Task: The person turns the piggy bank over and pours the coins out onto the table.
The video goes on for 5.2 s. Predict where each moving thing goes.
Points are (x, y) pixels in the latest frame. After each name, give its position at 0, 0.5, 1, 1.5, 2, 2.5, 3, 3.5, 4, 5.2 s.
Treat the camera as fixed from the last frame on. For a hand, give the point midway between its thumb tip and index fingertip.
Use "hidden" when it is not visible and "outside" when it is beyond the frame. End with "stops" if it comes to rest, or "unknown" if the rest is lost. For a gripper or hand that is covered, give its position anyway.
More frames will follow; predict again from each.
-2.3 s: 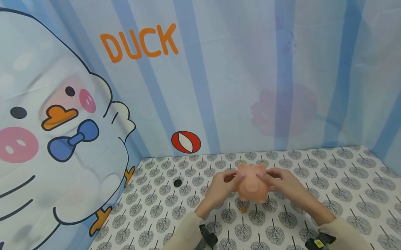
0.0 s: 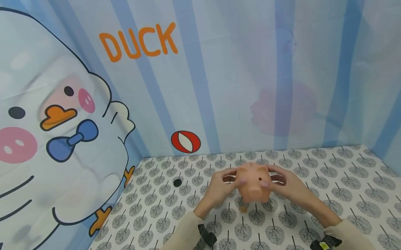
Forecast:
pink piggy bank: (253, 183) (255, 182) (254, 184) (254, 185) (254, 180) (253, 181) (252, 182) (251, 183) (251, 183) (220, 183)
left hand: (241, 170) (243, 172) (242, 172) (241, 173) (241, 175) (241, 174) (240, 170) (239, 174) (238, 174) (212, 175)
right hand: (257, 170) (256, 171) (256, 171) (258, 173) (258, 175) (257, 175) (257, 172) (255, 175) (254, 175) (224, 177)

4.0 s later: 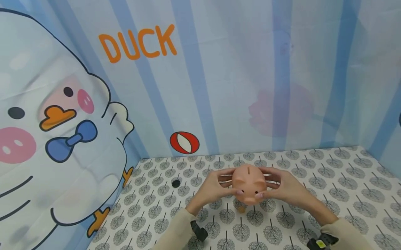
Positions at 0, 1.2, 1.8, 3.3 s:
pink piggy bank: (249, 183) (218, 184) (198, 189) (188, 191)
left hand: (236, 174) (210, 176) (191, 180) (182, 182)
right hand: (252, 175) (223, 177) (202, 181) (192, 184)

